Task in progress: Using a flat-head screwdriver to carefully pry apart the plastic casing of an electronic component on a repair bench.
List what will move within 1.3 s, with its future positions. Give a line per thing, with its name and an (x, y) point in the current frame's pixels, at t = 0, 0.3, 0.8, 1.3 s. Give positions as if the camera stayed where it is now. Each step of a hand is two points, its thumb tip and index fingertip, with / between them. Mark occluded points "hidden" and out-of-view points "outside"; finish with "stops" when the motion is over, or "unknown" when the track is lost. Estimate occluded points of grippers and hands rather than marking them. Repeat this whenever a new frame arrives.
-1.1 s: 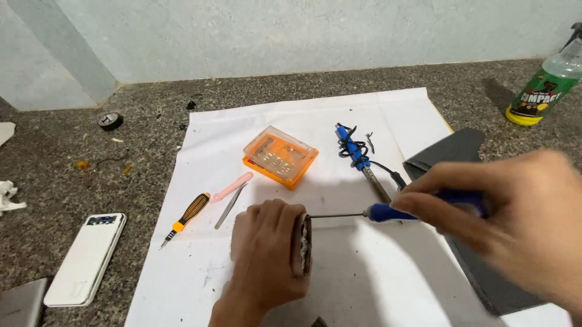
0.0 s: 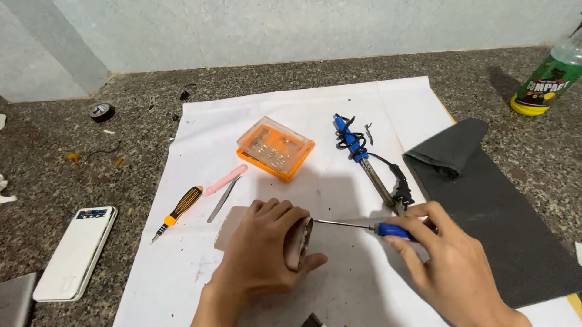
left hand: (326, 261)/(308, 225) (325, 263)/(307, 228) (322, 261)/(308, 227) (315, 257)/(305, 225)
right hand: (387, 241)/(389, 223) (397, 239)/(400, 226) (399, 243)/(401, 233) (388, 250)/(395, 232)

